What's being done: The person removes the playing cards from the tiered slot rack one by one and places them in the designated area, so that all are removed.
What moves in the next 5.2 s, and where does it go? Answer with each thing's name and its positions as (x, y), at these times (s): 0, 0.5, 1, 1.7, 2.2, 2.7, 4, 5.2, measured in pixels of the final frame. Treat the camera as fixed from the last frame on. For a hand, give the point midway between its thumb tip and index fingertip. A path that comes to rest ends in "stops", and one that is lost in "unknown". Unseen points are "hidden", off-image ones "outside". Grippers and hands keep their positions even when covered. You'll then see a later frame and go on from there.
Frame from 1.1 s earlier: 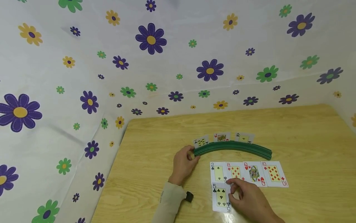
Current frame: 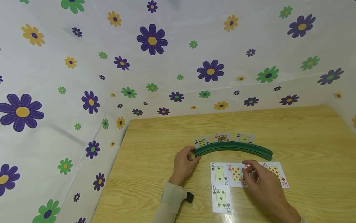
ace of clubs playing card: (245, 139) (245, 139) (244, 140) (242, 148) (243, 161) (241, 177) (241, 198) (241, 199)
right hand: (241, 165) (256, 143) (252, 138) (252, 148) (251, 157) (248, 167) (245, 184) (243, 169)

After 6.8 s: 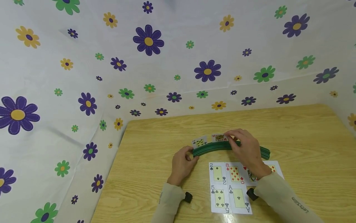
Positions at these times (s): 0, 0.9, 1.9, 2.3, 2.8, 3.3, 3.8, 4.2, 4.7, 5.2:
jack of hearts playing card: (220, 138) (234, 135) (255, 157) (258, 168) (260, 182) (259, 192) (259, 196) (259, 198) stops
right hand: (226, 136) (244, 131) (262, 149) (264, 157) (262, 169) (261, 179) (261, 181) (262, 181) (250, 174) (238, 167)

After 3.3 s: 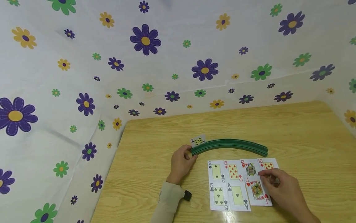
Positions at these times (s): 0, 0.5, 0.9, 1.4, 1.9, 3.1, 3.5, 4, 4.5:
right hand: (259, 176) (260, 178) (260, 178) (248, 172) (236, 165) (220, 153) (215, 150) (212, 146) (208, 138)

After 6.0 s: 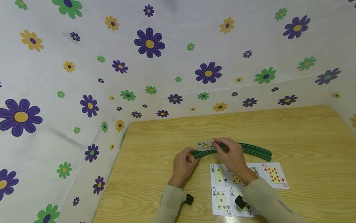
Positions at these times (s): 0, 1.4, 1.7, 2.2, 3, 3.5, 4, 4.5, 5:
seven of clubs playing card: (206, 146) (235, 158) (241, 161) (256, 172) (264, 180) (268, 183) (273, 187) (277, 190) (281, 195)
right hand: (213, 142) (241, 153) (247, 156) (262, 165) (270, 173) (275, 176) (281, 179) (287, 183) (290, 187)

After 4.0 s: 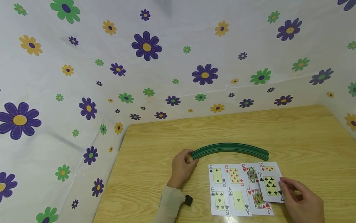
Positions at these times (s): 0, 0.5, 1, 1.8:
seven of clubs playing card: (271, 186) (275, 189) (278, 194) hidden
right hand: (278, 178) (283, 182) (287, 186) unknown

